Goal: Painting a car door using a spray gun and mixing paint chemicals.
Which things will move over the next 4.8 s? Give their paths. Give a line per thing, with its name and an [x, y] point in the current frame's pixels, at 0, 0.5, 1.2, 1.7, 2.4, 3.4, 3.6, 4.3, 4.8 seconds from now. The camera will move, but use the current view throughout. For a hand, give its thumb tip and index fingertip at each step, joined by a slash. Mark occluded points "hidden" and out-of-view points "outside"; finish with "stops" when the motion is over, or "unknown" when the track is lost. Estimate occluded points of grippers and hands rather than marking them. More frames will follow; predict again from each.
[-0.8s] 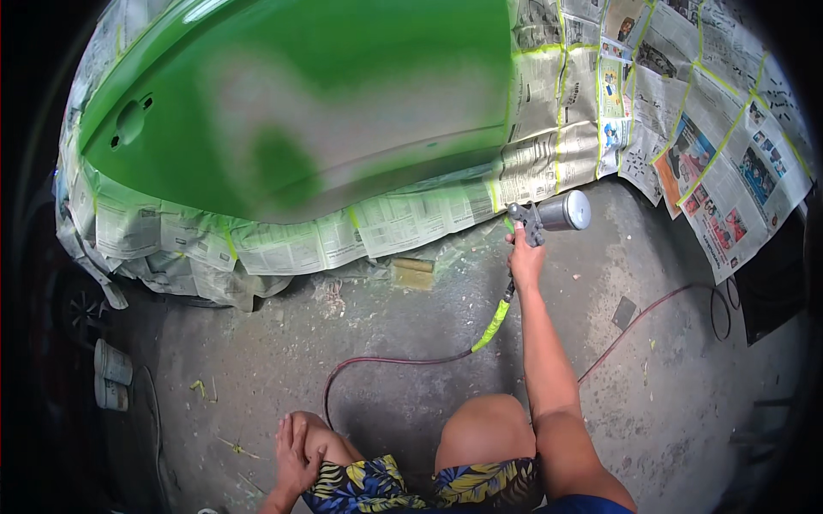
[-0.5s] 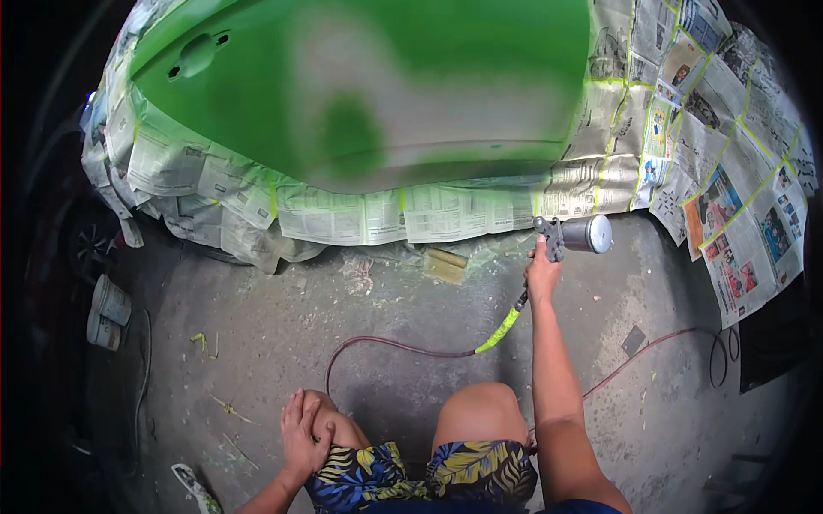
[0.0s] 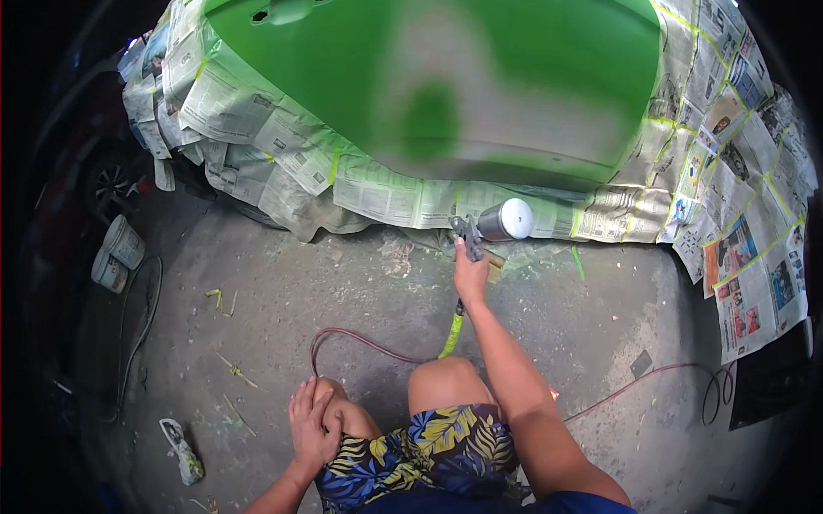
spray gun with white-lidded paint cup: [484, 229] [508, 227] [609, 248] [451, 213] [599, 234] [454, 189] [410, 183] [620, 221] [630, 213]
red air hose with yellow-green tape: [399, 356] [411, 356] [477, 351] [391, 351] [453, 346] [396, 351] [394, 347] [523, 364] [520, 358]
left hand: [338, 416]/[330, 394] [341, 409]/[335, 387] [353, 400]/[346, 378] [343, 410]/[337, 387] [356, 396]/[350, 374] [349, 402]/[342, 381] [346, 403]/[339, 383] [367, 389]/[361, 368] [362, 390]/[355, 370]
right hand: [460, 240]/[460, 253] [487, 236]/[485, 253] [588, 249]/[579, 265] [431, 232]/[438, 241] [574, 241]/[570, 256] [430, 212]/[441, 223] [395, 208]/[409, 217] [598, 229]/[594, 246] [608, 219]/[605, 236]

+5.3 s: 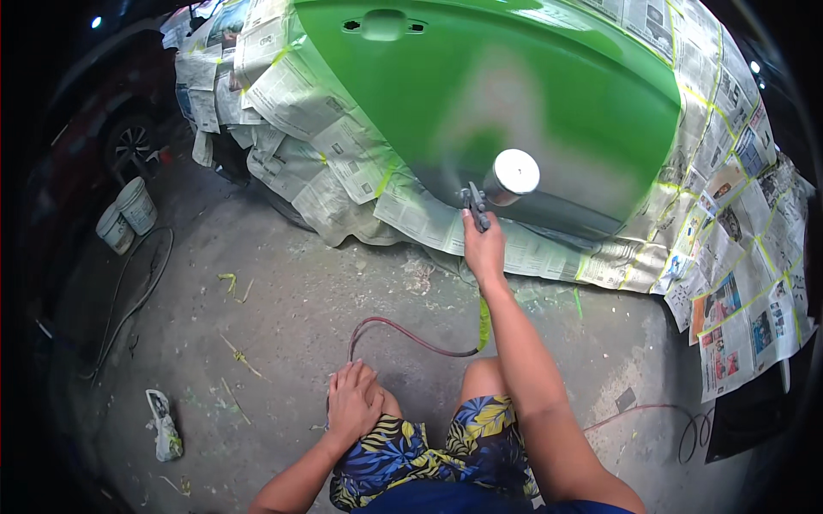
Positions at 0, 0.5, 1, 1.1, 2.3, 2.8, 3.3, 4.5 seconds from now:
spray gun with white-lidded paint cup: [490, 193] [501, 185] [649, 249] [661, 255] [435, 148] [597, 205] [678, 241] [457, 138]
red air hose with yellow-green tape: [437, 350] [445, 348] [532, 367] [539, 369] [422, 322] [501, 353] [550, 361] [431, 322]
left hand: [379, 395]/[374, 374] [379, 392]/[374, 373] [390, 386]/[386, 366] [392, 385]/[387, 366] [385, 390]/[377, 371] [393, 384]/[388, 364] [398, 381]/[392, 361] [398, 392]/[389, 374]
right hand: [467, 211]/[475, 223] [477, 206]/[485, 219] [627, 253]/[620, 266] [640, 255]/[633, 269] [416, 173]/[430, 187] [572, 215]/[570, 229] [656, 239]/[650, 254] [435, 161]/[444, 173]

